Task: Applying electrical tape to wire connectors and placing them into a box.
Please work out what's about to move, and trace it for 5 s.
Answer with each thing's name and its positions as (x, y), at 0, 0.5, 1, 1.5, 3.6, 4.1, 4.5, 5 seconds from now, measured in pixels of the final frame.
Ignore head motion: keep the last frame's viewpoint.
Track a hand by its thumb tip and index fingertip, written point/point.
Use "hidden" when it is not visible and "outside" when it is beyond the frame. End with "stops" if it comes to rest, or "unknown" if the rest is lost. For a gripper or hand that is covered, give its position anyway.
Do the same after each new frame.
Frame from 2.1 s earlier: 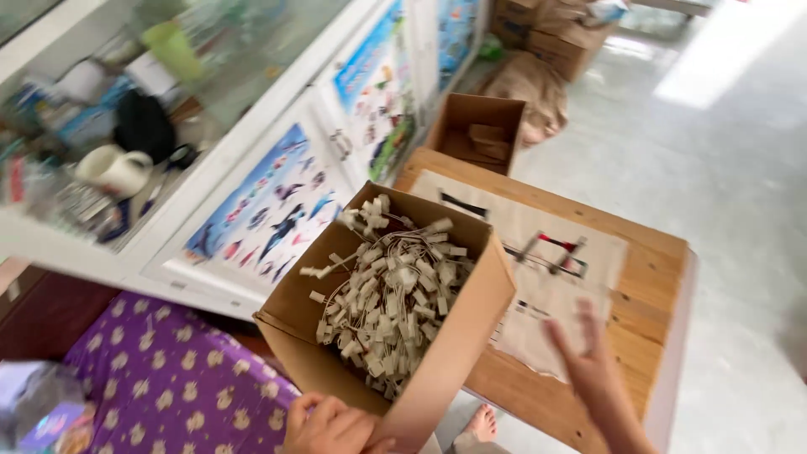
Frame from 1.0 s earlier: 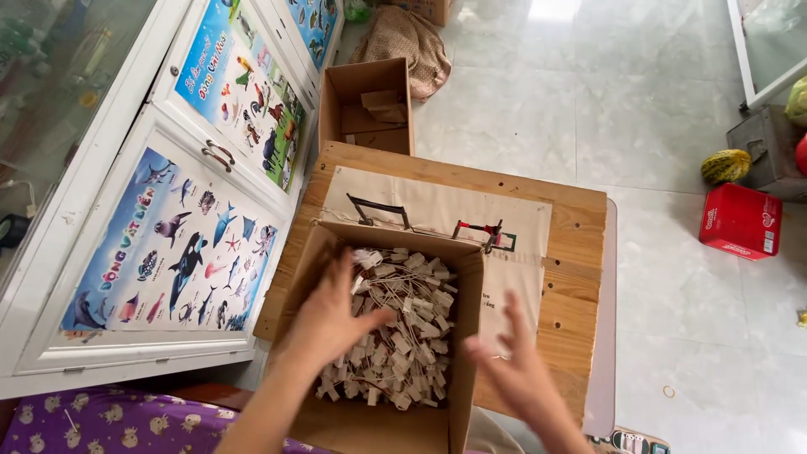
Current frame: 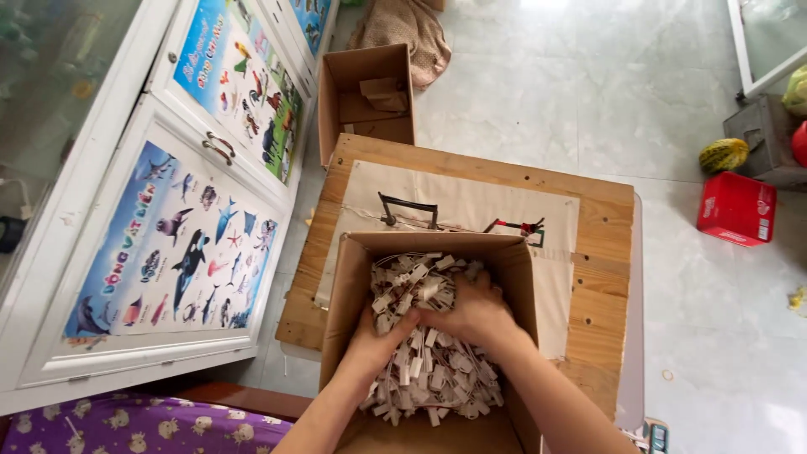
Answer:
large open cardboard box: (429, 343) (429, 343) (429, 343) (429, 343) hidden hidden hidden (268, 206)
wooden jig board with paper template: (467, 271) (467, 271) (467, 271) (467, 271) (531, 250) (473, 254) (482, 258) (504, 283)
large bundle of white wire connectors: (426, 334) (426, 338) (410, 331) (411, 322) hidden hidden hidden (260, 212)
left hand: (414, 312)/(383, 296) (400, 302)/(393, 296) (401, 324)/(395, 300) (415, 322)/(402, 298) unknown
right hand: (411, 318)/(459, 278) (408, 314)/(450, 268) (413, 319)/(418, 292) (435, 311)/(441, 291) (572, 254)/(586, 264) (487, 277)/(484, 273) (564, 242)/(564, 235) (571, 305)/(565, 315)

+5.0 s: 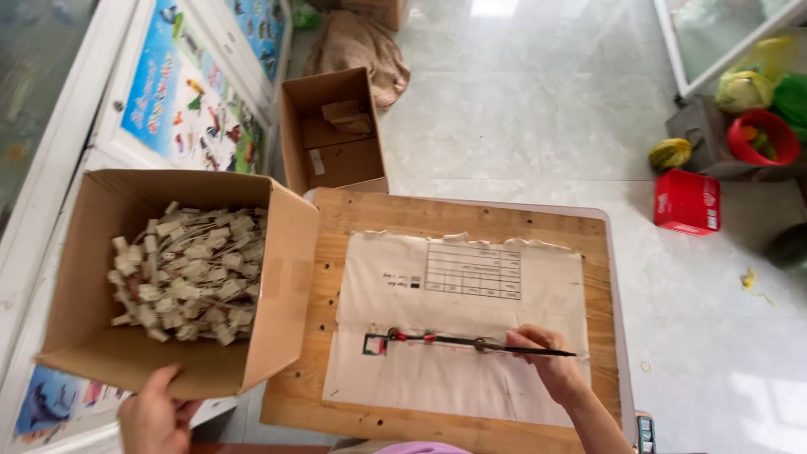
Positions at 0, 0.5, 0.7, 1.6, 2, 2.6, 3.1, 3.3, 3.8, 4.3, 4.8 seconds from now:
large open cardboard box: (183, 280) (429, 161) (439, 187) (350, 222) stops
wooden jig board with paper template: (448, 322) (451, 341) stops
large bundle of white wire connectors: (192, 275) (422, 167) (436, 195) (349, 244) (357, 240) (341, 214) (315, 165) (326, 169) (551, 213) (531, 277) (536, 288)
left hand: (170, 366)/(171, 364) (356, 243)/(355, 235) (397, 263)/(402, 269) (331, 266)/(277, 201) (338, 267)/(298, 215) (323, 239)/(292, 185) (292, 219)/(255, 137) (303, 223)/(260, 136) (539, 255)/(504, 148) (521, 315)/(508, 244) (388, 271)/(373, 187)
right hand: (511, 339)/(508, 349) (528, 227)/(574, 192) (523, 235)/(543, 188) (373, 268)/(353, 188) (371, 249)/(369, 189) (340, 223)/(340, 167) (308, 203)/(308, 113) (319, 208)/(328, 118) (557, 240)/(581, 174) (588, 321)/(588, 263) (561, 221)/(562, 203)

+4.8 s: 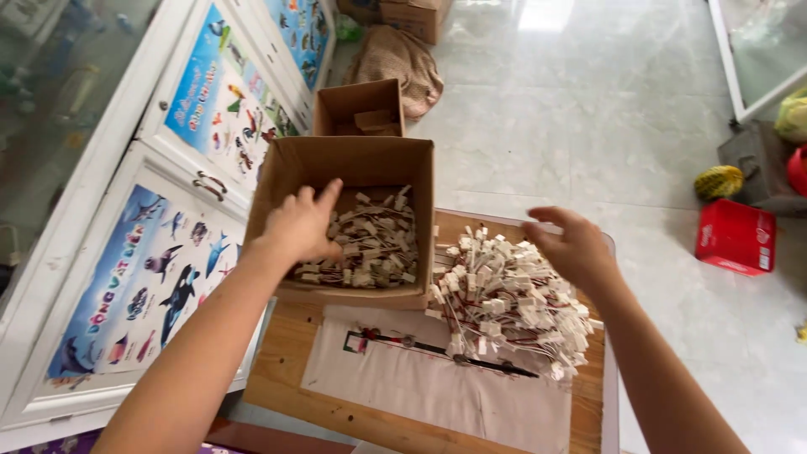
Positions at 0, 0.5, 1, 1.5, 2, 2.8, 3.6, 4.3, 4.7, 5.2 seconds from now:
handful of white wire connectors: (366, 246) (358, 230) (355, 217) (482, 196) (526, 253) hidden hidden hidden hidden hidden
small bunch of white wire connectors: hidden hidden hidden hidden (361, 218) (348, 228) (378, 139) hidden hidden hidden
few white wire connectors: hidden hidden hidden hidden hidden hidden hidden hidden (314, 256) (287, 239)
left hand: (350, 260)/(346, 183) (340, 272)/(389, 198) (337, 225)/(349, 186) (450, 226)/(461, 163) (530, 295)/(551, 223) (343, 236)/(345, 220) (372, 172)/(377, 157) (330, 211)/(329, 201) (313, 242)/(321, 225) (290, 262)/(297, 248)
right hand: (518, 229)/(528, 212) (400, 254)/(386, 176) (396, 244)/(389, 163) (588, 181)/(596, 113) (561, 260)/(559, 237) (431, 237)/(444, 196) (532, 254)/(529, 230) (563, 249)/(569, 225) (498, 245)/(496, 221) (403, 261)/(393, 233)

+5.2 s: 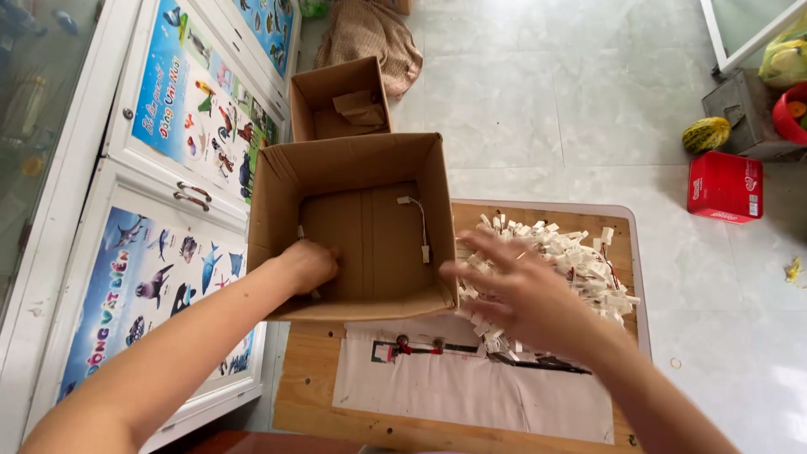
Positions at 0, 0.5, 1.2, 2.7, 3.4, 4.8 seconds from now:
few white wire connectors: (309, 271) (417, 246) (455, 368) hidden hidden hidden
clump of white wire connectors: hidden hidden hidden (584, 344) (499, 417) (510, 402)
left hand: (315, 296)/(320, 279) (409, 254)/(417, 252) (458, 395)/(462, 364) outside/(464, 423) outside/(457, 414) unknown
right hand: (465, 306)/(448, 275) (465, 321)/(447, 306) (462, 416)/(460, 320) (636, 398)/(604, 384) (512, 453)/(467, 409) (484, 405)/(473, 365)

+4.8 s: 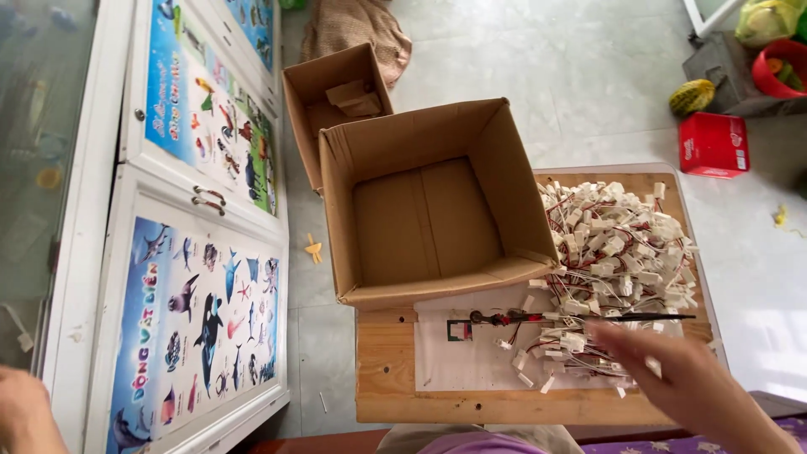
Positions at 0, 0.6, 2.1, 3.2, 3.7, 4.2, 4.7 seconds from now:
large open cardboard box: (431, 204) (442, 215) (446, 239) (464, 248) (464, 265) stops
roll of black electrical tape: hidden (333, 295) (716, 408) (740, 390) (698, 414) outside outside
right hand: (605, 359)/(582, 324) (533, 303)/(533, 279) (717, 372)/(694, 364) (717, 347)/(707, 361) (740, 425)/(712, 366) outside/(614, 417) outside/(606, 423)

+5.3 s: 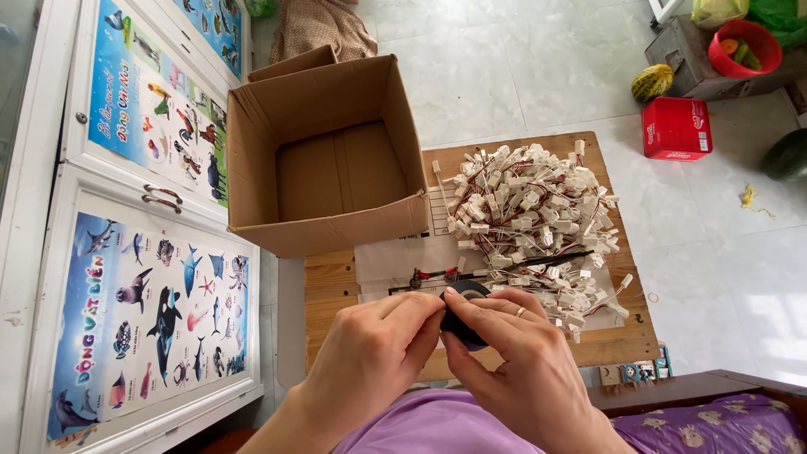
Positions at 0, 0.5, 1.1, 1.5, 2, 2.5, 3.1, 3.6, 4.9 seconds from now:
roll of black electrical tape: (465, 315) (467, 313) (465, 310) (458, 311) (463, 319) (483, 303) (499, 315) (500, 307) (412, 356)
left hand: (439, 319)/(437, 308) (437, 310)/(436, 302) (432, 297)/(429, 292) (430, 295)/(426, 290) (442, 300)/(434, 289) (449, 295)/(445, 283) (450, 295)/(447, 285) (450, 286)/(445, 274) (373, 356)/(383, 325)
right hand: (450, 340)/(446, 290) (452, 339)/(447, 287) (455, 331)/(448, 278) (459, 314)/(447, 289) (454, 306)/(451, 297) (484, 296)/(478, 286) (468, 300)/(466, 285) (473, 294)/(468, 281) (435, 289)/(397, 278)

